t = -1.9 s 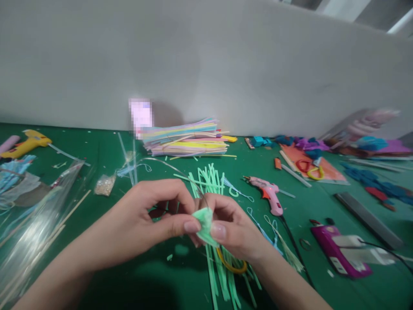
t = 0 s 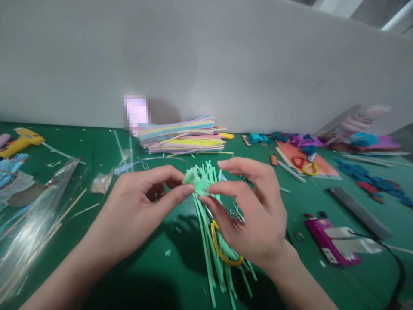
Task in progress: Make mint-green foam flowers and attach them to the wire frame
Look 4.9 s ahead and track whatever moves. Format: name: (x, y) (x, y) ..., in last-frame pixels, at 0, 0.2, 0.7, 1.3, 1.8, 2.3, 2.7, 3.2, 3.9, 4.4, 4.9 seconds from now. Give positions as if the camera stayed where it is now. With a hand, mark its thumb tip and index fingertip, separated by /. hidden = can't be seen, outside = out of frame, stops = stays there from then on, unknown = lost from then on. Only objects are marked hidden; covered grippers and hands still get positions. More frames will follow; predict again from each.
mint-green flower on thin wire frame: (196, 183) (193, 182) (199, 191) (191, 181) (193, 185) (197, 196) (193, 189) (194, 193) (191, 188) (189, 185) (188, 179)
left hand: (193, 188)/(185, 194) (195, 188)/(183, 200) (198, 196)/(193, 210) (193, 187)/(181, 201) (194, 198)/(182, 208) (202, 210)/(192, 216) (202, 204)/(188, 215) (198, 206)/(181, 217) (199, 196)/(174, 214) (195, 190)/(174, 208) (194, 184)/(179, 200)
right hand: (206, 197)/(207, 191) (211, 200)/(213, 183) (216, 198)/(207, 190) (205, 200)/(201, 185) (231, 185)/(226, 176) (204, 215)/(205, 202) (200, 207)/(205, 206) (203, 204)/(202, 196) (198, 204)/(199, 198) (196, 209)/(199, 196) (194, 196)/(199, 193)

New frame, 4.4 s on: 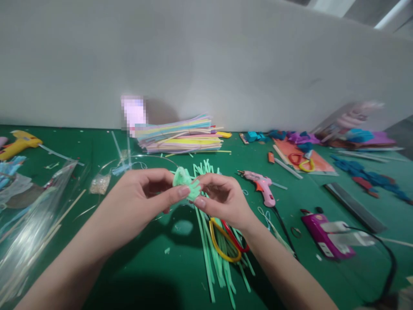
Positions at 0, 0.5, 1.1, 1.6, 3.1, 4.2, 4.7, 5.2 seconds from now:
left hand: (191, 187)/(171, 205) (190, 181)/(175, 198) (192, 185)/(176, 202) (191, 184)/(176, 199) (191, 181)/(181, 193) (193, 189)/(185, 196) (194, 191)/(187, 196) (195, 188)/(179, 201)
right hand: (192, 205)/(195, 193) (190, 193)/(196, 190) (193, 198)/(196, 194) (192, 193)/(197, 191) (200, 188)/(197, 187) (203, 188)/(200, 195) (196, 186)/(195, 184) (202, 190)/(201, 196)

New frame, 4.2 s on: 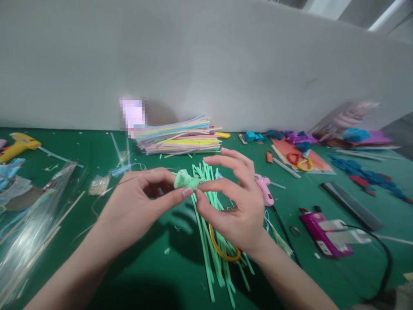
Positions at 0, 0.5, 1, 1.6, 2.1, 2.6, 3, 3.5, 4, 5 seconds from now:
mint-green flower on thin wire frame: (185, 181) (183, 180) (186, 183) (190, 191) (190, 190) (190, 190) (192, 178) (192, 175) (193, 182) (209, 201)
left hand: (192, 189)/(185, 196) (193, 191)/(186, 196) (194, 188)/(179, 202) (194, 198)/(186, 214) (196, 195)/(185, 212) (195, 194)/(184, 209) (191, 192)/(189, 185) (189, 180)/(184, 183) (181, 182)/(188, 180) (179, 219)/(193, 207)
right hand: (202, 188)/(199, 196) (195, 186)/(194, 184) (201, 190)/(200, 196) (199, 201)/(198, 198) (199, 195)/(200, 197) (201, 194)/(201, 195) (203, 182)/(200, 180) (206, 173)/(197, 184) (203, 179)/(199, 167) (211, 191)/(209, 172)

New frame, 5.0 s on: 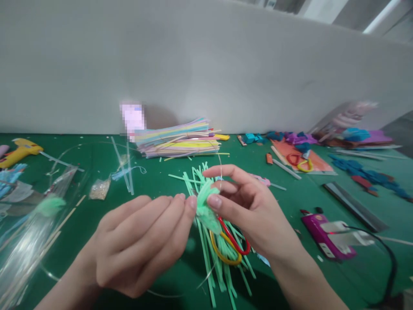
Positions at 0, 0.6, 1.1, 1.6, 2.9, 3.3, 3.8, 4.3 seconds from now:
mint-green flower on thin wire frame: (206, 205) (206, 199) (205, 198) (196, 185) (182, 179) (177, 179) (192, 188) (195, 197)
left hand: (177, 223)/(191, 211) (192, 201)/(191, 202) (186, 201)/(195, 196) (182, 191)/(190, 187) (186, 182)/(182, 186) (179, 179)/(172, 179) (191, 189)/(181, 192) (197, 198)/(190, 201)
right hand: (208, 195)/(207, 176) (206, 192)/(205, 174) (210, 178)/(204, 176) (207, 177)/(203, 188) (194, 193)/(190, 198) (242, 190)/(246, 195) (256, 187)/(265, 191) (254, 185)/(267, 196)

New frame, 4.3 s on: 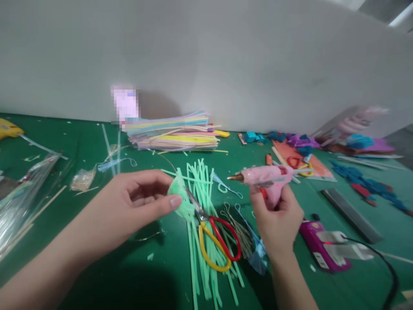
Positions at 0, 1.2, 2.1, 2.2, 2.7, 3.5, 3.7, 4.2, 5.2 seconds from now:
mint-green flower on thin wire frame: (181, 197) (188, 210) (187, 210) (186, 210) (185, 208) (183, 206) (183, 205) (183, 206) (179, 201)
pink hot glue gun: (268, 179) (235, 193) (236, 193) (236, 193) (237, 193) stops
left hand: (183, 199)/(175, 202) (189, 207)/(183, 209) (187, 207)/(182, 206) (187, 206)/(182, 205) (184, 206)/(179, 203) (181, 205)/(178, 202) (180, 203)/(176, 200) (180, 205)/(177, 203) (177, 200)/(172, 198)
right hand: (252, 187)/(264, 200) (237, 205)/(249, 218) stops

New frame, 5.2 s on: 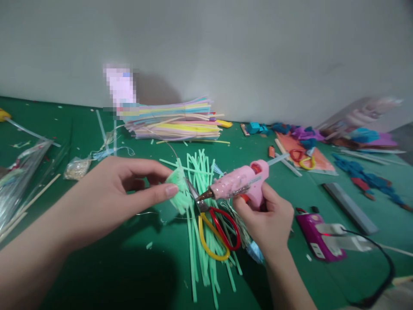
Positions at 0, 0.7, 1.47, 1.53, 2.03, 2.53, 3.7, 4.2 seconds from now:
mint-green flower on thin wire frame: (179, 191) (162, 185) (162, 200) (164, 201) (167, 194) (166, 196) (170, 188) (166, 181)
pink hot glue gun: (243, 183) (247, 175) (252, 175) stops
left hand: (177, 190)/(171, 188) (169, 190)/(160, 191) (170, 206)/(156, 220) (171, 207)/(157, 223) unknown
right hand: (239, 196)/(256, 212) (237, 173)/(235, 167) (188, 200)/(189, 191) (186, 206)/(187, 194) (181, 209)/(179, 194) (182, 200)/(180, 191) (182, 192)/(186, 187) (184, 185)/(188, 197)

